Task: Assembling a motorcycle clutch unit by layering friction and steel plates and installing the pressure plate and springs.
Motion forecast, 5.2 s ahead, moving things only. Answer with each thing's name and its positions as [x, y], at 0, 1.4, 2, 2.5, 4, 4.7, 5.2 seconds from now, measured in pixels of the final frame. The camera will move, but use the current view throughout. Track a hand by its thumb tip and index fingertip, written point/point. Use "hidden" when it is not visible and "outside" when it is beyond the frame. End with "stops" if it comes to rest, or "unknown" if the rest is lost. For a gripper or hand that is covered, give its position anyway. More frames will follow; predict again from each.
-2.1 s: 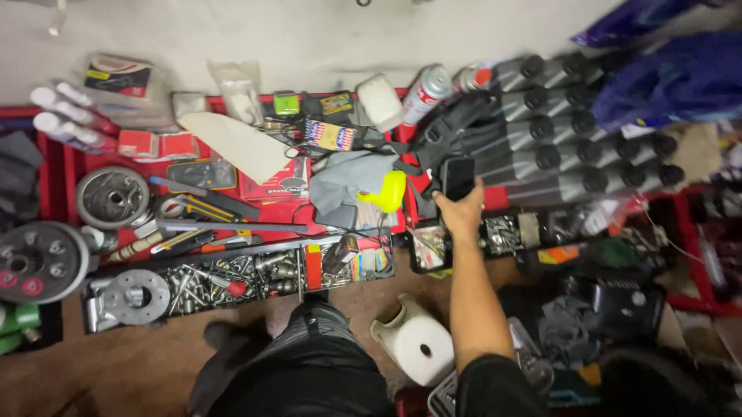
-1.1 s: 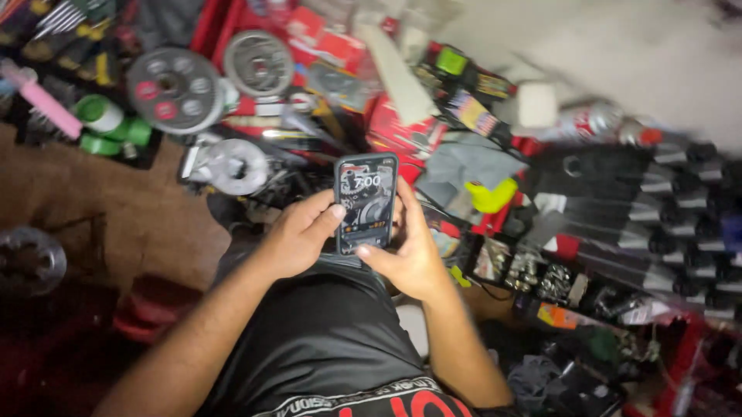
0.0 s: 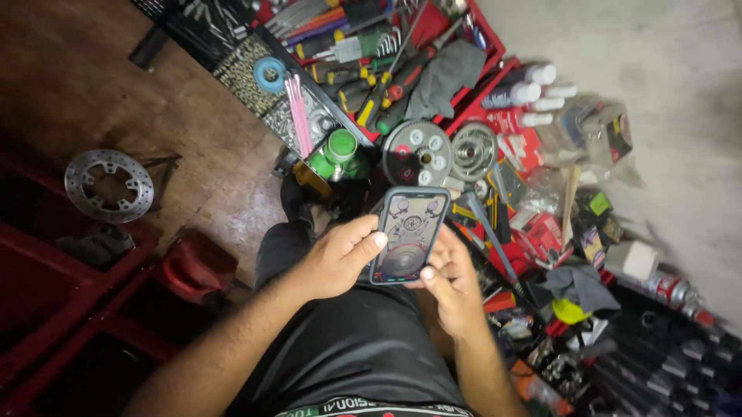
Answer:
smartphone in grey case: [408, 236] [441, 207] [429, 210] [432, 211] [426, 223] stops
left hand: [381, 236]/[384, 237] [420, 207]/[429, 205] [404, 209]/[397, 221] [402, 207]/[392, 219] [397, 218]/[388, 231] stops
right hand: [424, 273]/[438, 226] [432, 250]/[448, 205] [430, 243]/[437, 214] [440, 244]/[445, 221] [436, 251]/[442, 231] [436, 251]/[442, 231] [440, 256]/[445, 233]

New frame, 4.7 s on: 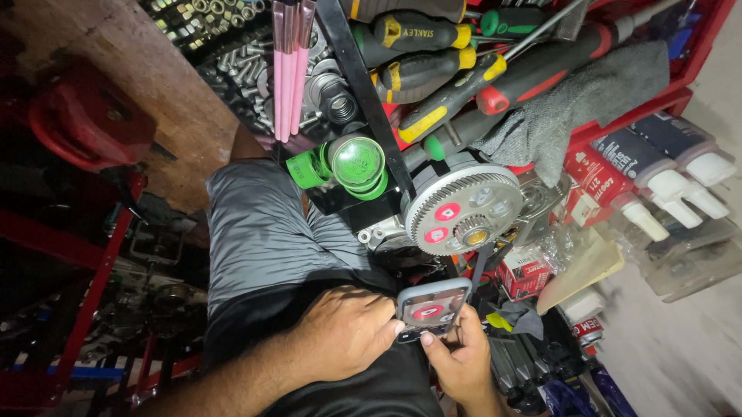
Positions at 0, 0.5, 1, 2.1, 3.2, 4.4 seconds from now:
smartphone in grey case: [431, 310] [433, 313] [435, 321] [433, 319] [454, 359] outside
left hand: [399, 323]/[379, 324] [400, 325]/[379, 327] [401, 334]/[380, 333] [400, 333]/[378, 333] [419, 388]/[424, 376] outside
right hand: [426, 335]/[442, 300] [426, 339]/[443, 303] [428, 347]/[445, 308] [425, 343]/[443, 308] [438, 408]/[500, 349] outside

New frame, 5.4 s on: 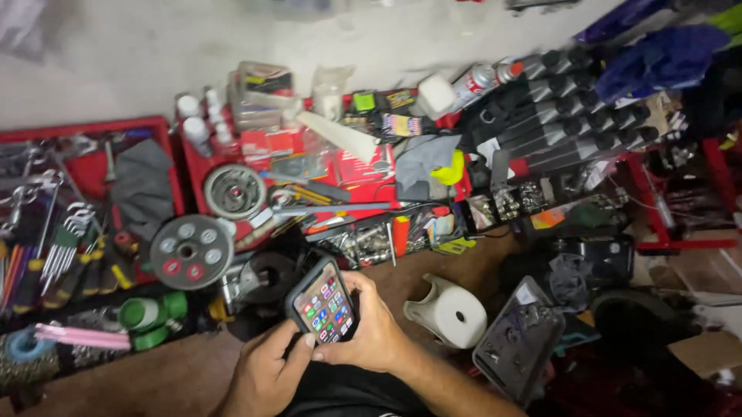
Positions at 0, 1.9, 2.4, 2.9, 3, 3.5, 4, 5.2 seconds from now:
clutch basket with large silver gear: [191, 251] [191, 251] [191, 251] [191, 251] [191, 251] [191, 251] [191, 251] [188, 235]
red rubber damper ring: hidden hidden outside outside outside [169, 306] [152, 252] [162, 232]
left hand: [308, 337]/[309, 335] outside outside outside outside [152, 317]/[154, 304] [118, 277]/[115, 264] [171, 241]/[150, 229]

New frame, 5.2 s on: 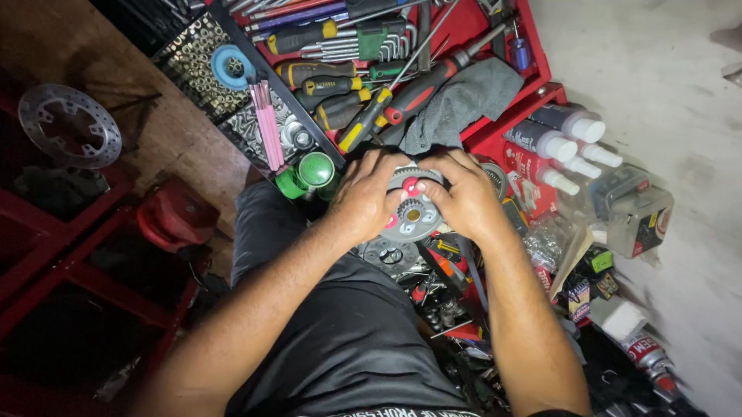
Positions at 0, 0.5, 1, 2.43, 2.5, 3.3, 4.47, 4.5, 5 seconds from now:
red rubber damper ring: [410, 185] [413, 194] [412, 196] [414, 205] stops
left hand: [401, 195]/[405, 161] [403, 203]/[416, 184] [405, 204]/[417, 178] [413, 200]/[418, 177] [412, 199]/[418, 178] [407, 210]/[415, 177] [412, 196]/[421, 178] [412, 196]/[421, 178] [409, 197]/[419, 168]
right hand: [421, 184]/[419, 165] [420, 197]/[424, 179] [417, 204]/[425, 177] [416, 206]/[421, 179] [414, 207]/[420, 179] [415, 214]/[422, 176] [415, 204]/[419, 179] [414, 204]/[418, 177] [415, 199]/[422, 169]

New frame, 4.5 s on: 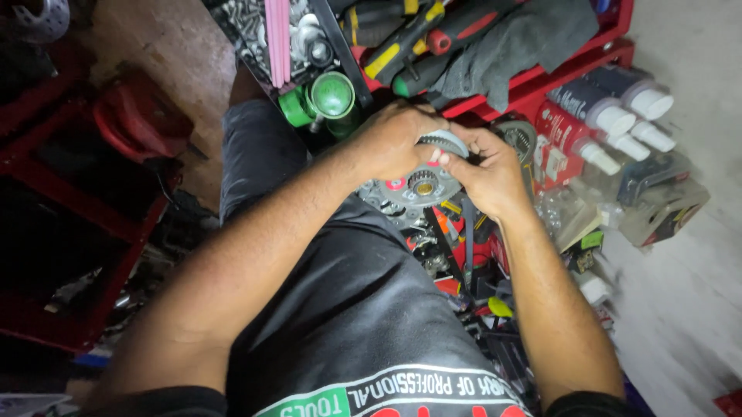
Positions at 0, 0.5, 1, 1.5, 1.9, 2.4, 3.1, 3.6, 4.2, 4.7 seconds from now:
clutch basket with large silver gear: [423, 170] [428, 169] [424, 172] [411, 185] stops
red rubber damper ring: [438, 156] [438, 156] [440, 164] [408, 202] [406, 205] hidden hidden [404, 191] [407, 191] [410, 188]
left hand: [441, 150]/[455, 130] [438, 150]/[454, 118] [435, 160]/[449, 127] [401, 204]/[418, 160] [401, 203]/[416, 159] [401, 204]/[413, 161] [400, 203]/[411, 161] [392, 198]/[413, 151] [405, 197]/[420, 149] [405, 190]/[422, 146]
right hand: [440, 159]/[451, 128] [443, 154]/[457, 119] [439, 168]/[449, 128] [409, 201]/[423, 154] [408, 201]/[424, 158] [407, 202]/[420, 161] [403, 203]/[417, 165] [404, 204]/[419, 153] [405, 198]/[427, 154] [402, 195]/[423, 152]

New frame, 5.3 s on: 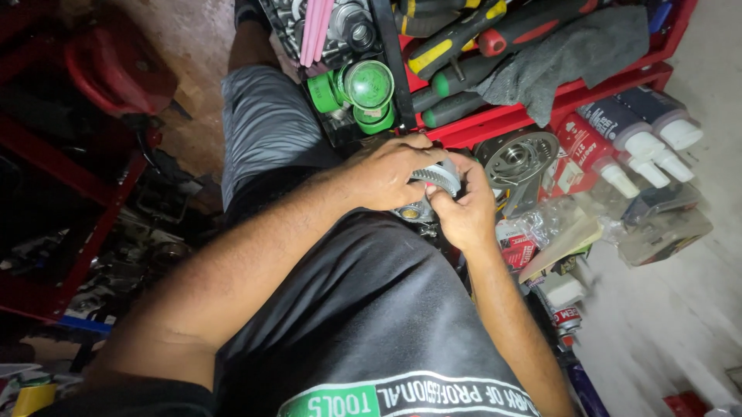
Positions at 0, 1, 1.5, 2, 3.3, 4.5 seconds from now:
clutch basket with large silver gear: [424, 189] [444, 181] [444, 181] hidden [471, 177] [451, 155]
red rubber damper ring: [430, 186] [469, 144] hidden hidden [479, 131] hidden
red rubber damper ring: hidden hidden hidden outside [412, 239] [454, 185]
left hand: [426, 190]/[450, 155] [305, 198]/[309, 152] [137, 280]/[128, 255] outside [437, 238]/[496, 223] [450, 216]/[529, 157]
right hand: [427, 186]/[446, 154] [502, 143]/[525, 128] unknown

